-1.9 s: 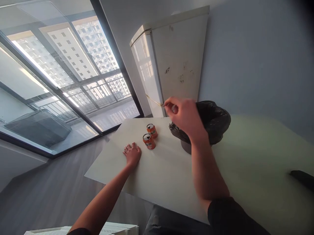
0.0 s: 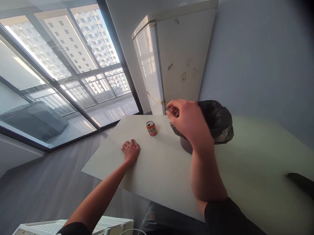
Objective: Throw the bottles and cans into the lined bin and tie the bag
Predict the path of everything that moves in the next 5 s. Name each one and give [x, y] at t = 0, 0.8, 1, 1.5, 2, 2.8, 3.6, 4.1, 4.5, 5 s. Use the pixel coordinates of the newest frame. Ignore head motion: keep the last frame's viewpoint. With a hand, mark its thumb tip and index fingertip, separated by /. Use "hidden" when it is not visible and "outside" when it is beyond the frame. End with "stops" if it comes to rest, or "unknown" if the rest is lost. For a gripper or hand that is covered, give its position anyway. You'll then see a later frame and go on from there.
orange soda can: [152, 129] [151, 131] [151, 131] [149, 119] [213, 113] [206, 123] stops
filled black trash bag: [212, 122] [212, 122] [212, 122] [212, 122] [212, 122] [212, 122] [212, 122] [212, 122] [209, 121] [222, 119]
right hand: [170, 112]/[167, 111] [148, 127]/[148, 121] [149, 128]/[148, 122] [148, 119]/[148, 104] [209, 104]/[221, 81] [203, 105]/[203, 108] [239, 98]/[244, 115] [245, 124]/[241, 117] [232, 130]/[221, 121] [250, 103]/[244, 105]

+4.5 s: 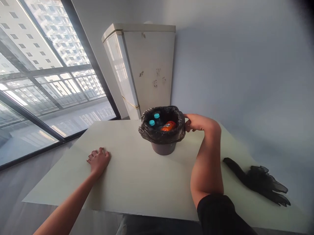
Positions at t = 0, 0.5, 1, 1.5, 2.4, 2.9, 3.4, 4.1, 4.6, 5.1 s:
filled black trash bag: [162, 125] [160, 124] [133, 113] [152, 109] [154, 125] [157, 121] [159, 119] [154, 128] [153, 125] [152, 126]
left hand: [106, 151]/[102, 150] [106, 152]/[102, 150] [132, 129]/[137, 137] [124, 106]/[122, 112] [143, 108]/[143, 100] [124, 101]/[125, 105] [125, 107]/[130, 109] [129, 100]/[139, 104] [154, 115]/[155, 115] [156, 114]/[157, 118]
right hand: [187, 131]/[180, 123] [193, 109]/[190, 111] [188, 103]/[194, 104] [214, 97]/[222, 96] [170, 108]/[165, 101] [189, 92]/[187, 99] [196, 95]/[186, 95] [172, 99]/[168, 107] [155, 109]/[161, 111] [150, 122]/[148, 106]

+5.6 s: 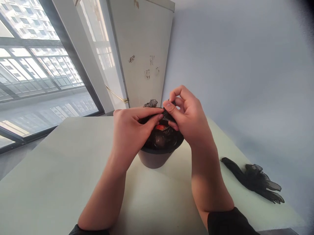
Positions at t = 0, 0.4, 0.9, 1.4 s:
filled black trash bag: [159, 134] [161, 134] [157, 126] [160, 135]
left hand: [163, 115]/[165, 112] [159, 110]/[160, 124] [135, 103]/[137, 103] [160, 119]/[162, 115]
right hand: [163, 103]/[170, 101] [160, 121]/[166, 121] [173, 114]/[180, 124] [159, 110]/[161, 117]

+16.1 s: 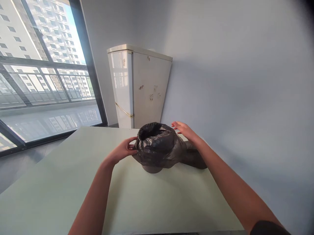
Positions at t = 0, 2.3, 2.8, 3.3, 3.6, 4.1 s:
empty black trash bag: [157, 145] [154, 149] [150, 146] [156, 146] [156, 146] [153, 143]
mauve plastic bin: [155, 154] [155, 154] [155, 154] [155, 154] [155, 154] [152, 146]
left hand: [140, 151]/[141, 139] [130, 155]/[133, 142] [135, 150]/[136, 147] [131, 148]/[132, 150] [137, 152]/[138, 150] [139, 155]/[137, 149]
right hand: [174, 121]/[171, 126] [139, 137]/[144, 140] [160, 158]/[154, 151] [168, 158]/[172, 142] [171, 170]/[173, 167] [158, 166]/[158, 149]

